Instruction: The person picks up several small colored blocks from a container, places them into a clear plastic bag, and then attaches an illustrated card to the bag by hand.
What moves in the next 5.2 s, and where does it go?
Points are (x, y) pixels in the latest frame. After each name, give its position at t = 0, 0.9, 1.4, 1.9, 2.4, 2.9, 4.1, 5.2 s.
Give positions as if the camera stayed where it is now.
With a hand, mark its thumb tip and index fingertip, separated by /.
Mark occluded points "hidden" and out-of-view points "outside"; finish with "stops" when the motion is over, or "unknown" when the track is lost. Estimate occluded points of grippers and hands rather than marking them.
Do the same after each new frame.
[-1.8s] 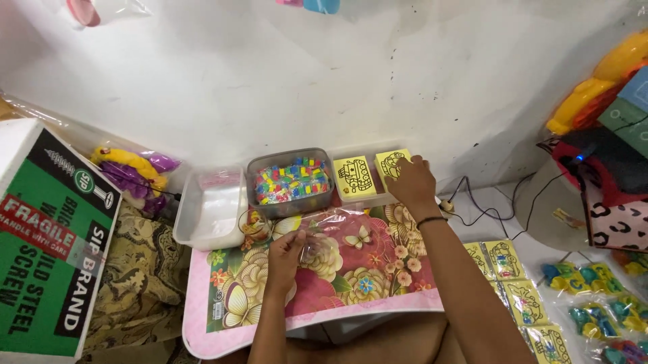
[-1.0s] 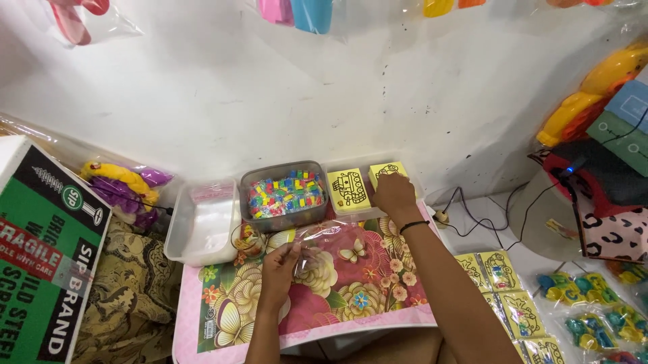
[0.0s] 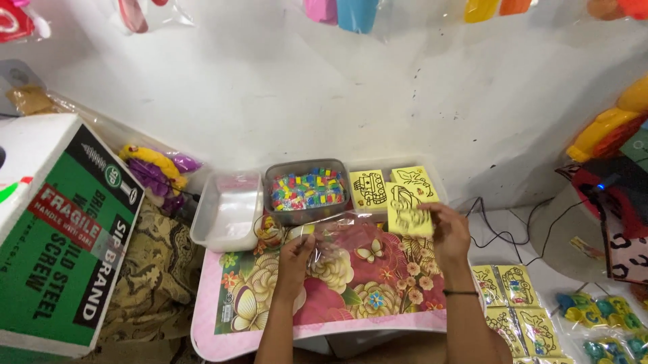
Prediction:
clear plastic bag: (338, 235) (338, 239) (344, 238) (344, 245) (358, 257) stops
yellow card with car drawing: (409, 210) (398, 230) (392, 238) (388, 240) (387, 249) (371, 252) (356, 256) (346, 255)
left hand: (311, 236)/(321, 240) (318, 238)/(328, 241) (319, 242)/(327, 241) (333, 259)/(340, 250) (343, 261)/(349, 264) (338, 260)/(342, 255) (339, 257)/(334, 268) (336, 257)/(330, 238)
right hand: (440, 211)/(422, 204) (409, 235)/(422, 211) (401, 237)/(413, 210) (400, 236)/(405, 215) (389, 250)/(398, 219) (391, 246)/(392, 240) (385, 257)/(384, 247) (385, 253)/(376, 246)

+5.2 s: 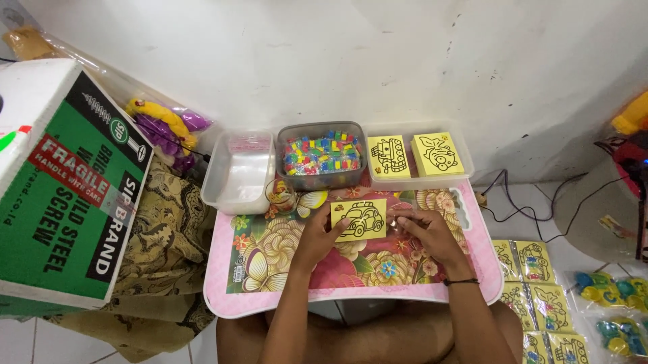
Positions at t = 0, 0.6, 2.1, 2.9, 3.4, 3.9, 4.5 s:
left hand: (348, 221)/(343, 201) (341, 212)/(342, 208) (344, 220)/(346, 206) (332, 213)/(337, 203) stops
right hand: (400, 220)/(391, 212) (408, 210)/(394, 206) (406, 218)/(396, 210) (421, 209)/(412, 206) (405, 218)/(393, 208) (410, 209)/(397, 202) (417, 207)/(405, 198)

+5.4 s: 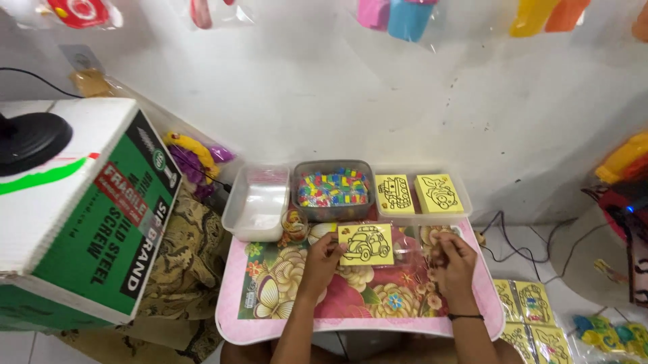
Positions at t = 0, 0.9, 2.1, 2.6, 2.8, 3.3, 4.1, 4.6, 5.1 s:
clear plastic bag: (379, 245) (370, 244) (376, 244) (376, 249) (375, 248) (378, 252) (380, 260) stops
yellow card with car drawing: (366, 245) (364, 244) (361, 244) (364, 248) (363, 247) (367, 253) (370, 259) stops
bunch of small colored blocks: hidden hidden (419, 238) (386, 249) (381, 250) (376, 246) (366, 249) (364, 251) (360, 250)
left hand: (345, 244)/(348, 240) (343, 244)/(346, 237) (340, 243)/(344, 241) (343, 247)/(347, 242) (343, 246)/(349, 243) (346, 249)/(352, 245) (354, 252)/(356, 246) (349, 257)/(350, 241) (352, 257)/(354, 246)
right hand: (444, 235)/(438, 235) (353, 202)/(349, 194) (430, 245)/(428, 236) (399, 252)/(399, 243) (389, 247)/(398, 240) (393, 253)/(393, 233) (376, 252)/(386, 249) stops

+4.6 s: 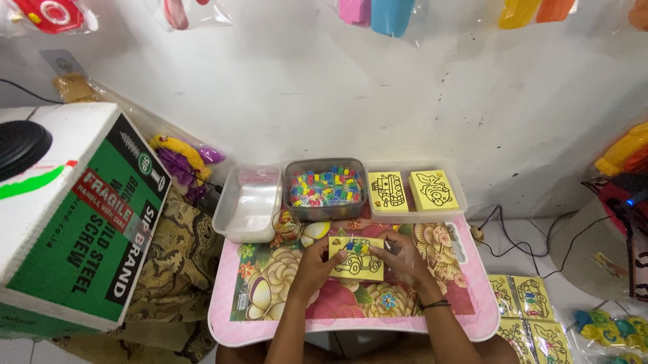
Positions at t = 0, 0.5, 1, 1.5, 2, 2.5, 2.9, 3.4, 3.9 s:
left hand: (342, 255)/(343, 239) (345, 255)/(347, 243) (345, 255)/(348, 247) (345, 252)/(348, 246) (349, 255)/(350, 257) (348, 255)/(348, 249) (350, 257)/(349, 253) (352, 255)/(348, 253) (349, 253)/(350, 248)

